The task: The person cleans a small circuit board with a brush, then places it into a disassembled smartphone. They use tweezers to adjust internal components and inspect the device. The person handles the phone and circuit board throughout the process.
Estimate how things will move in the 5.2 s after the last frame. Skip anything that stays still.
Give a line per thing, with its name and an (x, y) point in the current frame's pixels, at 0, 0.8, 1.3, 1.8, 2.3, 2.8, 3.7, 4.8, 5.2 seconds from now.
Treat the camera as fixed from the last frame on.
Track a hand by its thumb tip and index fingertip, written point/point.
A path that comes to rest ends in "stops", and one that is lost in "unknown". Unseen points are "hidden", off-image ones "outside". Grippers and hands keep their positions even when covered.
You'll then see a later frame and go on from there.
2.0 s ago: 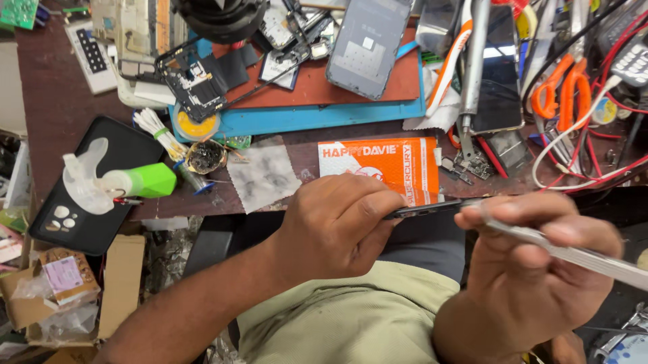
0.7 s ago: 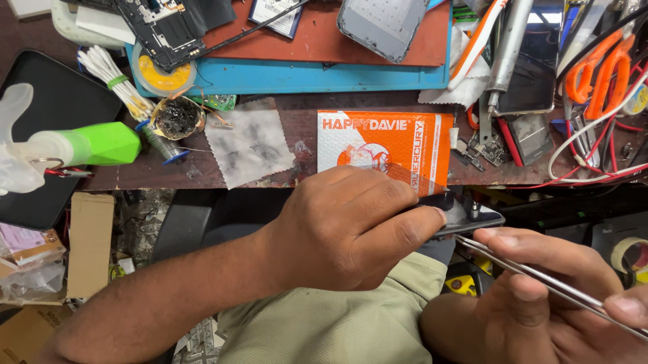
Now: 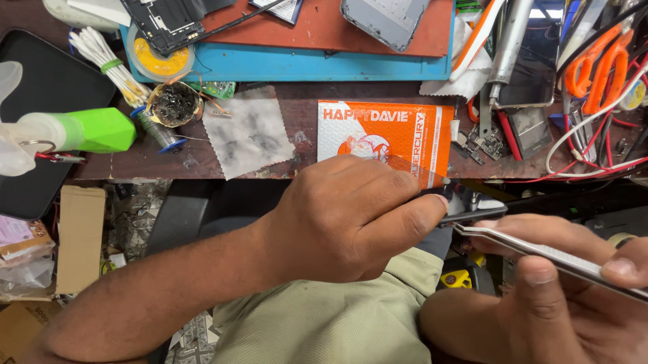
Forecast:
black smartphone: (459, 205) (459, 206) (461, 205) (459, 171) (458, 211) (457, 209) (464, 169) (452, 136) (455, 136)
curved metal tweezers: (562, 263) (570, 238) (565, 251) (569, 231) (548, 293) (556, 291) (561, 282) (479, 239) (475, 241)
left hand: (418, 216)/(434, 206) (421, 222)/(434, 209) (414, 220)/(436, 207) (411, 177)/(435, 150) (407, 228)/(439, 212) (410, 229)/(441, 216) (420, 189)/(438, 147) (380, 168)/(413, 119) (385, 167)/(416, 122)
right hand: (536, 258)/(588, 245) (546, 229)/(576, 194) (535, 245)/(578, 211) (545, 233)/(599, 213) (545, 298)/(599, 288) (559, 300)/(597, 278) (523, 268)/(569, 250) (434, 201)/(488, 213) (430, 203)/(484, 217)

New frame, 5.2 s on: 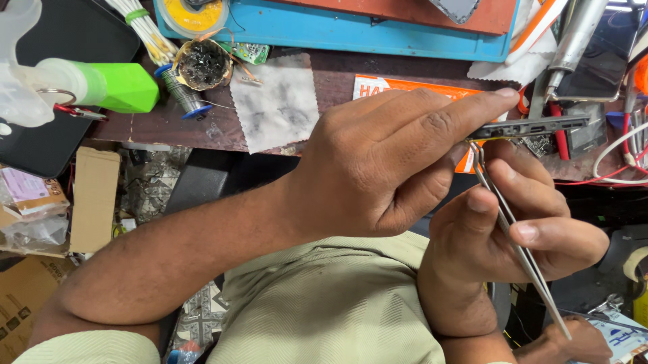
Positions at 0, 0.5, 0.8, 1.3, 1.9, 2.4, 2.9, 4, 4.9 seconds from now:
black smartphone: (526, 126) (527, 126) (526, 127) (522, 133) (525, 160) (528, 160) (527, 167) (529, 168) (520, 174)
curved metal tweezers: (521, 246) (515, 248) (520, 249) (539, 252) (536, 259) (539, 266) (542, 264) (552, 273) (572, 317)
left hand: (430, 156)/(485, 106) (427, 155)/(487, 104) (437, 155)/(486, 109) (424, 152)/(478, 116) (462, 190)/(482, 132) (439, 185)/(478, 132) (436, 185)/(472, 142) (449, 190)/(483, 159) (443, 194)/(479, 172)
right hand: (475, 200)/(531, 220) (473, 197)/(523, 222) (474, 199)/(535, 225) (491, 207)/(536, 224) (504, 231)/(528, 232) (504, 234)/(526, 230) (522, 248)/(516, 217) (533, 251)/(552, 239) (597, 278)/(597, 204)

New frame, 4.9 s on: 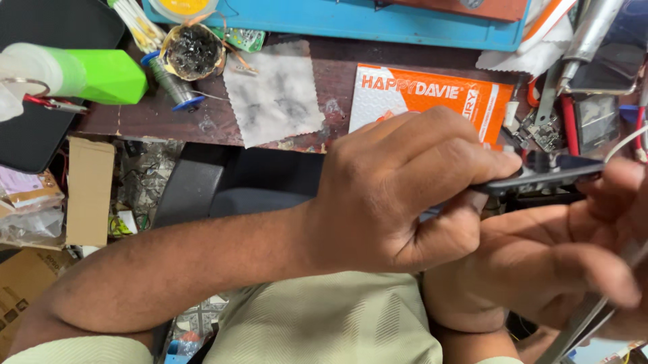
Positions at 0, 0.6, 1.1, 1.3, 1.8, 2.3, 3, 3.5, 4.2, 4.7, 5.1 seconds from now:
black smartphone: (539, 174) (535, 192) (556, 200) (558, 198) (565, 198) (566, 200) (527, 192) (503, 193) (496, 194) (520, 157) (530, 157)
curved metal tweezers: (585, 324) (595, 278) (607, 286) (608, 283) (618, 276) (601, 271) (572, 246) (545, 250) (541, 250) (542, 220) (556, 222)
left hand: (453, 194)/(494, 171) (462, 211)/(526, 172) (468, 214)/(532, 185) (473, 208)/(537, 182) (477, 208)/(545, 175) (482, 211)/(544, 176) (453, 201)/(516, 156) (449, 197)/(498, 149) (452, 188)/(495, 152) (440, 170)/(486, 132) (426, 159)/(499, 125)
right hand: (615, 285)/(615, 205) (582, 236)/(590, 189) (561, 209)/(588, 175) (553, 205)/(591, 171) (551, 195)/(616, 180) (533, 197)/(627, 199) (492, 195)/(590, 207) (466, 194)/(552, 208) (454, 197)/(552, 209) (459, 164)/(558, 176) (476, 165)/(560, 160)

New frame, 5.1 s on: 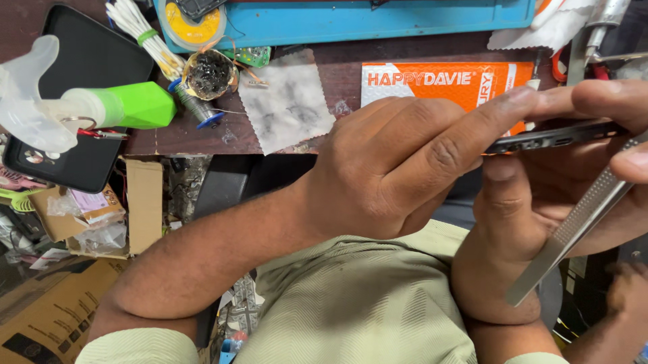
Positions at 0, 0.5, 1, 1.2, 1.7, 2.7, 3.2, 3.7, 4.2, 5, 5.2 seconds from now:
black smartphone: (552, 136) (567, 135) (581, 140) (580, 145) (560, 115) (550, 132) (550, 135) (545, 152) (541, 159) (540, 170) (542, 171)
curved metal tweezers: (592, 204) (599, 210) (607, 217) (613, 222) (506, 229) (475, 228) (477, 229) (474, 241) (472, 245) stops
left hand: (438, 149)/(504, 107) (466, 164)/(529, 118) (476, 171)/(535, 122) (468, 171)/(529, 128) (466, 165)/(500, 93) (445, 157)/(499, 107) (446, 151)/(505, 115) (440, 169)/(499, 125) (442, 174)/(490, 130) (433, 187)/(489, 143) (441, 185)/(491, 145)
right hand: (497, 150)/(592, 136) (519, 152)/(591, 120) (545, 172)/(592, 118) (604, 180)/outside (500, 227)/(528, 193) (450, 193)/(489, 200) (450, 195)/(488, 205) (436, 197)/(483, 214) (430, 202)/(481, 221) (433, 214)/(482, 232) (434, 216)/(483, 234)

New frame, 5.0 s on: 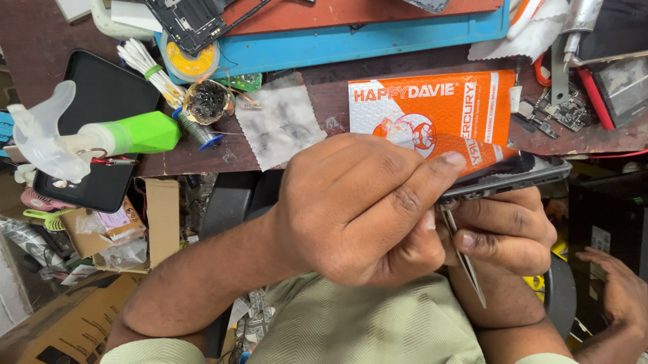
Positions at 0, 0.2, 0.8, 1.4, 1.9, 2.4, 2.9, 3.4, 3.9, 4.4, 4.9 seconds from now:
black smartphone: (503, 178) (503, 179) (503, 180) (493, 191) (493, 191) (524, 176) (543, 159) (551, 163) (548, 164) (505, 127) (478, 112)
curved metal tweezers: (463, 255) (463, 255) (479, 257) (544, 259) (535, 259) (545, 250) (566, 248) (571, 247) (574, 237) (543, 183) (520, 170)
left hand: (410, 196)/(453, 154) (416, 195)/(454, 156) (434, 193)/(444, 165) (431, 202)/(457, 178) (401, 206)/(463, 176) (408, 189)/(473, 161) (435, 181)/(485, 151) (464, 197)/(511, 152) (442, 194)/(502, 160) (417, 155)/(470, 116) (416, 127)/(454, 98)
right hand: (425, 221)/(472, 237) (425, 223)/(473, 240) (448, 231)/(505, 242) (449, 187)/(548, 193) (442, 179)/(543, 186) (470, 153)/(583, 125) (497, 168)/(590, 134) (494, 159)/(592, 120) (496, 160)/(615, 156) (439, 164)/(549, 138) (433, 135)/(531, 126)

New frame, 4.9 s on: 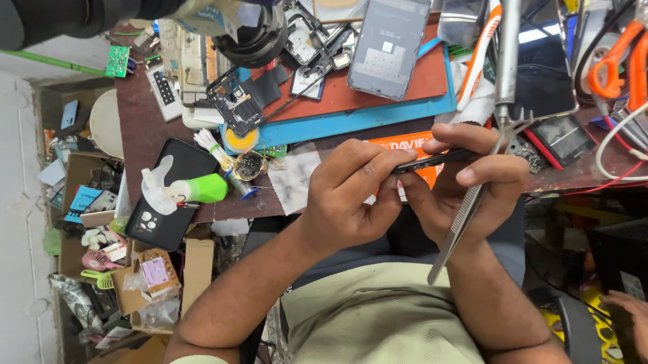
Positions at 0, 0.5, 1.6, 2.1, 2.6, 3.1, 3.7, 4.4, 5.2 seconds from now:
black smartphone: (430, 161) (442, 160) (454, 162) (454, 163) (459, 169) (439, 174) (434, 177) (434, 153) (414, 129)
curved metal tweezers: (471, 200) (485, 198) (492, 197) (493, 198) (492, 202) (478, 203) (476, 206) (477, 186) (466, 174)
left hand: (390, 174)/(407, 152) (402, 178)/(415, 148) (409, 187)/(425, 149) (412, 188)/(427, 151) (409, 196)/(426, 160) (391, 196)/(403, 164) (394, 191)/(396, 170) (389, 183)/(401, 144) (367, 140)/(373, 116)
right hand: (405, 180)/(471, 168) (417, 174)/(488, 166) (422, 188)/(496, 167) (421, 189)/(498, 168) (422, 179)/(495, 170) (408, 198)/(482, 177) (409, 200)/(483, 176) (420, 169)/(479, 159) (422, 148)/(472, 152)

